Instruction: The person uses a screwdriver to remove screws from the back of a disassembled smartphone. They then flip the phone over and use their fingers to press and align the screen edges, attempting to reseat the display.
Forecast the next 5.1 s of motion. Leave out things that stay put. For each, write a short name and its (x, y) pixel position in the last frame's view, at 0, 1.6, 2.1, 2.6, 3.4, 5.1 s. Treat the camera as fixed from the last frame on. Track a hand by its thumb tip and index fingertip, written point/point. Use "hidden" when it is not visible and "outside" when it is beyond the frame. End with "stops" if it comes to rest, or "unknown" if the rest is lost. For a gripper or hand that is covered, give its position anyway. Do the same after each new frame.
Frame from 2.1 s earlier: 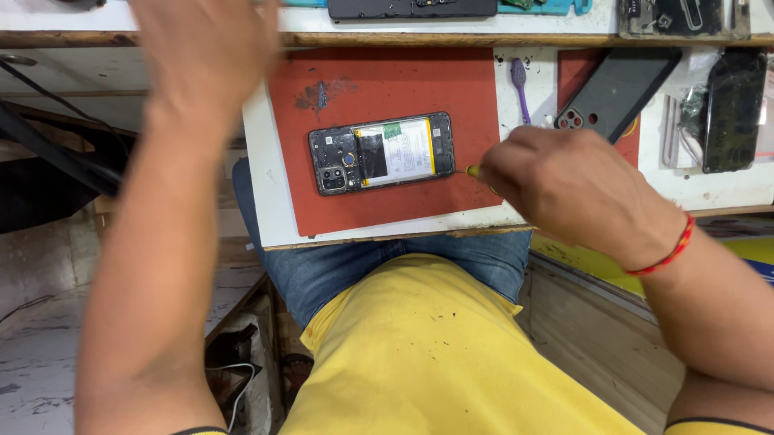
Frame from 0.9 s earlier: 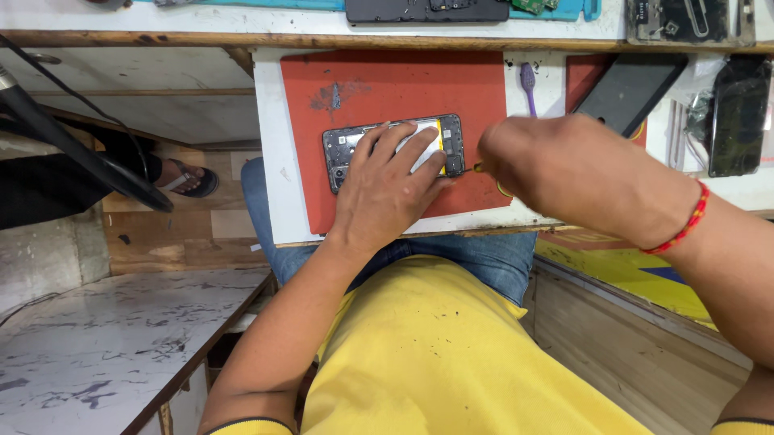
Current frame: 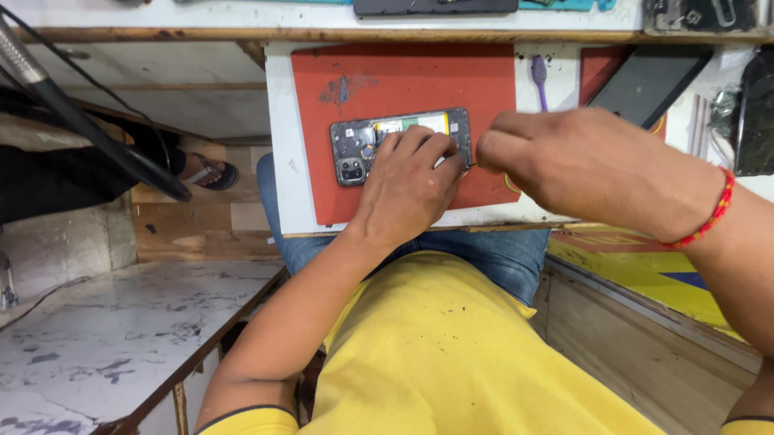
yellow and black screwdriver: (481, 164) (510, 180) (473, 168) hidden hidden (483, 152)
right hand: (518, 169)/(505, 152) (515, 191)/(519, 179) (487, 187)/(480, 182) (504, 179)/(479, 168) (491, 180)/(470, 161) (480, 169)/(494, 132)

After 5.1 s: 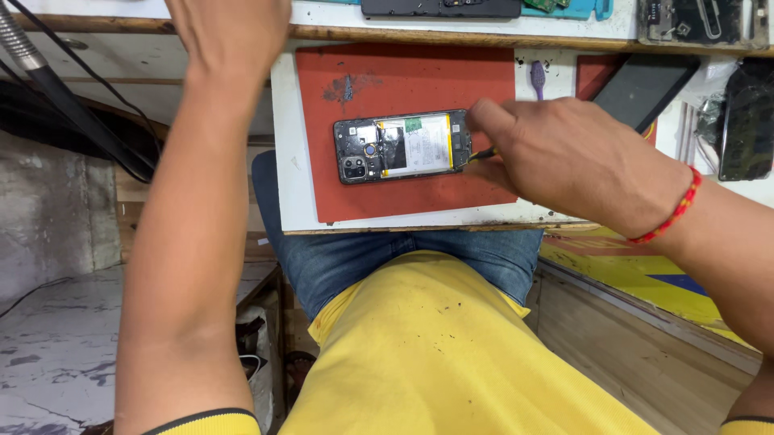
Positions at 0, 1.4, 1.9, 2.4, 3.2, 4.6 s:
black smartphone with exposed battery: (403, 146) (395, 146) (405, 147) (405, 147) (423, 174) (388, 143)
yellow and black screwdriver: (486, 153) (582, 170) (554, 148) (548, 144) hidden (551, 160)
left hand: outside (452, 165)/(447, 159) unknown
right hand: (483, 170)/(497, 133) (577, 174)/(615, 172) (555, 159)/(565, 163) (554, 159)/(559, 159) (452, 179)/(451, 159) (449, 193)/(448, 193)

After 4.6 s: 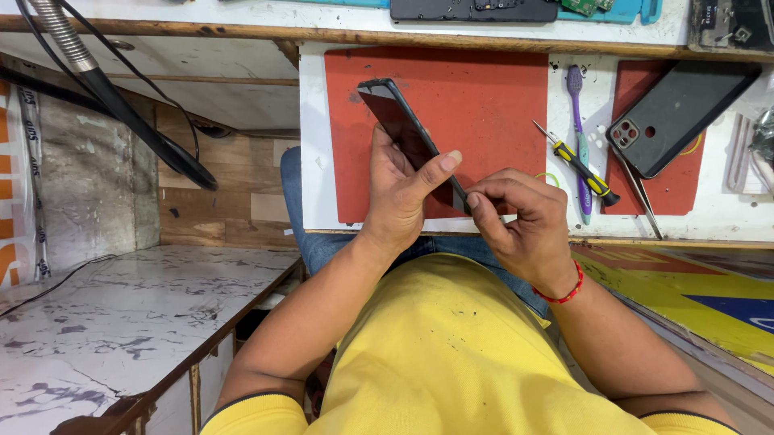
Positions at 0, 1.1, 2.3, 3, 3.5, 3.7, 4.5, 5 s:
black smartphone with exposed battery: (414, 143) (426, 142) (427, 95) (428, 84) (376, 123) (383, 126) (406, 112) (475, 150)
small SIM tray with white cards: hidden hidden hidden hidden (402, 15) outside hidden hidden
left hand: (452, 155)/(417, 124) (472, 161)/(433, 123) (478, 101)/(406, 78) (471, 91)/(396, 60) (408, 122)/(358, 96) (410, 131)/(363, 105) (422, 115)/(397, 90) (498, 153)/(488, 144)
right hand: (472, 194)/(471, 194) (481, 197)/(481, 200) (474, 150)/(473, 153) (467, 140)/(464, 141) (422, 7)/(426, 24) outside (465, 167)/(460, 163) (493, 224)/(494, 224)

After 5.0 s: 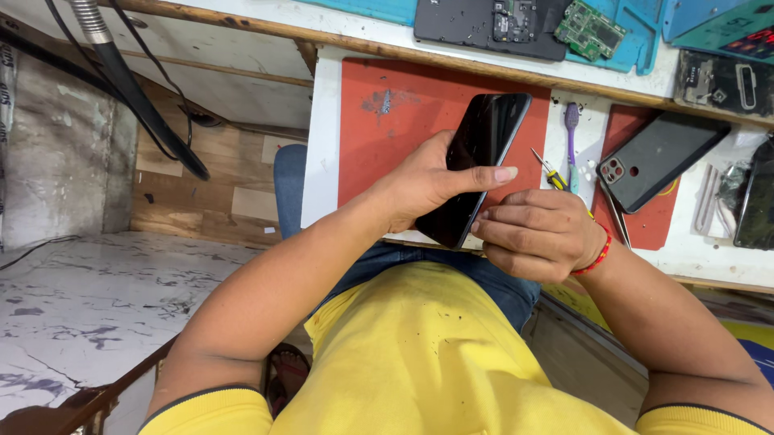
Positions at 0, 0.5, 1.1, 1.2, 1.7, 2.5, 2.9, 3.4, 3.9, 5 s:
black smartphone with exposed battery: (474, 167) (473, 174) (470, 172) (472, 174) (466, 172) (472, 180) (471, 176) (469, 189) (469, 195) (462, 188)
left hand: (506, 173)/(491, 163) (509, 184)/(490, 174) (502, 174)/(489, 170) (503, 176)/(489, 172) (501, 167)/(489, 173) (494, 136)/(475, 180) (497, 134)/(470, 181) (497, 159)/(461, 189) (497, 160)/(466, 200) (514, 181)/(476, 187)
right hand: (490, 241)/(492, 241) (487, 242)/(493, 248) (483, 244)/(488, 243) (482, 244)/(486, 243) (473, 232)/(469, 235) (482, 206)/(475, 198) (498, 165)/(504, 144) (521, 169)/(524, 158) (518, 161)/(548, 155) (528, 173)/(540, 162)

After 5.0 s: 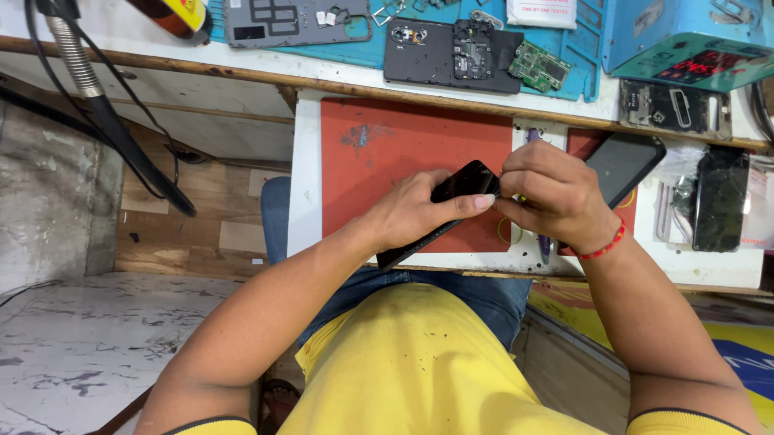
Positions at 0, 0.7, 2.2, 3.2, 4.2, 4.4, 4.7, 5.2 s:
black smartphone with exposed battery: (439, 214) (435, 213) (470, 194) (437, 178) (397, 189) (409, 190) (406, 197) (399, 196)
left hand: (484, 206)/(454, 211) (472, 194)/(458, 211) (463, 224)/(507, 153) (398, 184)/(456, 141) (380, 208)/(377, 178) (398, 206)/(392, 186) (398, 207)/(395, 191) (399, 205)/(391, 198)
right hand: (498, 196)/(507, 187) (480, 193)/(503, 174) (486, 208)/(506, 179) (426, 200)/(458, 159) (427, 202)/(442, 187) (436, 192)/(438, 185) (422, 204)/(428, 193) (420, 201)/(418, 193)

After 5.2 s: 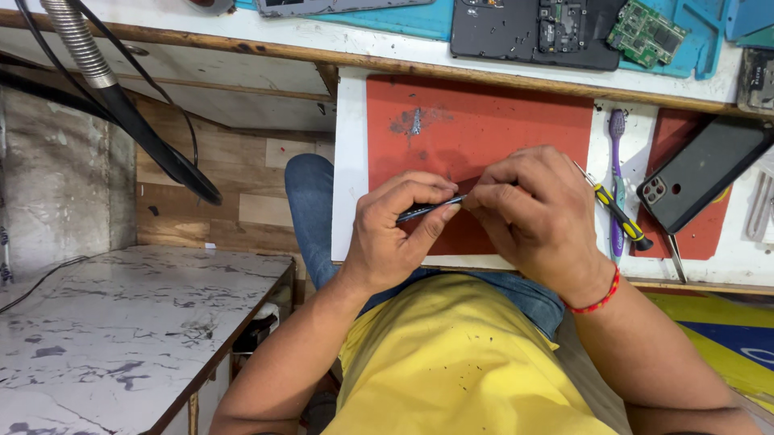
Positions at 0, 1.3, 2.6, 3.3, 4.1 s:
black smartphone with exposed battery: (455, 201) (465, 201) (490, 198) (500, 188) (509, 167)
left hand: (454, 211)/(445, 202) (456, 213)/(449, 198) (477, 210)/(471, 192) (478, 203)/(473, 188) (487, 184)/(482, 168)
right hand: (477, 205)/(479, 199) (487, 207)/(503, 189) (518, 198)/(518, 187) (536, 194)/(543, 183) (537, 176)/(577, 162)

